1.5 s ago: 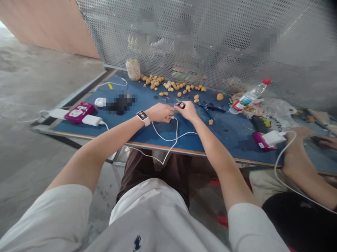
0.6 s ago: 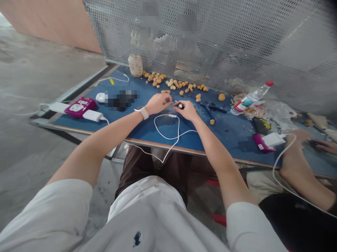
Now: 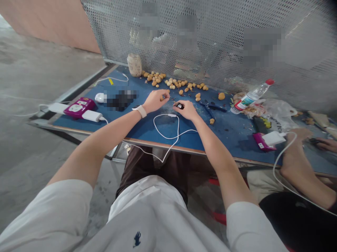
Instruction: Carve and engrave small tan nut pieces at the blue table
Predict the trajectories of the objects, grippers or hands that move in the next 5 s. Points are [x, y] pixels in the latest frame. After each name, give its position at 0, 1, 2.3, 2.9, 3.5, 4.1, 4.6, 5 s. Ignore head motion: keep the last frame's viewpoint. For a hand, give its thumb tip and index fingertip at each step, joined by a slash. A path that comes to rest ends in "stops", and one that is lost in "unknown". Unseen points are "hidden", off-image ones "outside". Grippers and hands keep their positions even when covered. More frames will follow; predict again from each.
left hand: [166, 100]/[168, 100] [169, 101]/[170, 101] [168, 100]/[169, 100] [168, 101]/[169, 102] [169, 102]/[168, 103] [171, 101]/[166, 105] [171, 103]/[167, 104] [172, 104]/[168, 105]

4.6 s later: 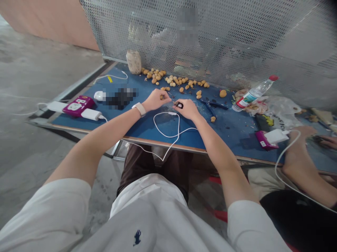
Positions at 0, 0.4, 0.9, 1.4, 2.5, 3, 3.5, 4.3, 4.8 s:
small tan nut piece: [162, 97] [163, 98] [168, 107] hidden [164, 96] stops
left hand: [171, 100]/[167, 102] [172, 102]/[169, 103] [172, 113]/[170, 112] [171, 115]/[170, 116] [164, 92]/[165, 93] [166, 91]/[166, 93] [167, 92]/[166, 93] [170, 90]/[167, 93] [171, 89]/[165, 95]

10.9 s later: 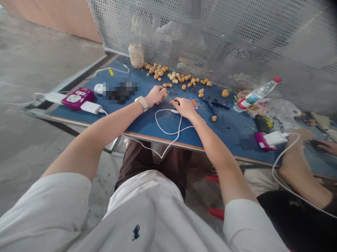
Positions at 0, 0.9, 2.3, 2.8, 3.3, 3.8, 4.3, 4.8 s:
small black carving tool: [176, 102] [177, 103] [175, 102] [179, 109] [180, 107] [182, 104] stops
left hand: [164, 90]/[163, 92] [164, 90]/[164, 92] [164, 90]/[165, 92] [162, 92]/[164, 98] [166, 104]/[165, 101] [163, 104]/[162, 102] [165, 104]/[167, 102] [165, 104]/[168, 103]
right hand: [171, 101]/[171, 104] [170, 101]/[171, 106] [169, 106]/[168, 103] [174, 115]/[173, 112] [175, 112]/[177, 112] [175, 107]/[175, 105] stops

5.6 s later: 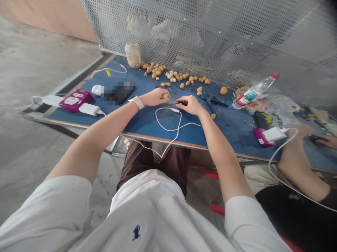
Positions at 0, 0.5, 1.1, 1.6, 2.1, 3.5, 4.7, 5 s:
left hand: [167, 100]/[168, 101] [168, 101]/[168, 102] [165, 91]/[167, 91] [165, 101]/[167, 93] stops
right hand: [174, 106]/[173, 104] [173, 105]/[172, 104] [173, 113]/[175, 110] [171, 110]/[172, 108] [173, 101]/[172, 102] stops

